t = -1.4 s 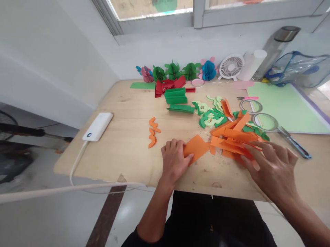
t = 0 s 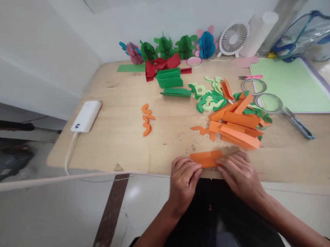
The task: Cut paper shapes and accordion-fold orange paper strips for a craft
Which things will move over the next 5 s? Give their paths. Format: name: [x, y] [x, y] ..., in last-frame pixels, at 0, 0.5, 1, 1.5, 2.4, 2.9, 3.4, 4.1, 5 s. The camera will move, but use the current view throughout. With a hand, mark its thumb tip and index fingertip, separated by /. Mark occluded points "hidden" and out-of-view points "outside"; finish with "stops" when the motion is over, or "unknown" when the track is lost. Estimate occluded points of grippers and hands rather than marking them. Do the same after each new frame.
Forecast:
left hand: [200, 169]/[204, 168] [200, 176]/[205, 167] [209, 185]/[207, 167] [208, 183]/[206, 166] [207, 183]/[206, 166] [207, 183]/[205, 166] [207, 182]/[206, 165] [207, 178]/[207, 162] [205, 178]/[207, 162]
right hand: [219, 167]/[217, 167] [216, 157]/[215, 156] [216, 156]/[214, 152] [214, 153]/[213, 151] [212, 151]/[211, 147] [212, 150]/[210, 144] stops

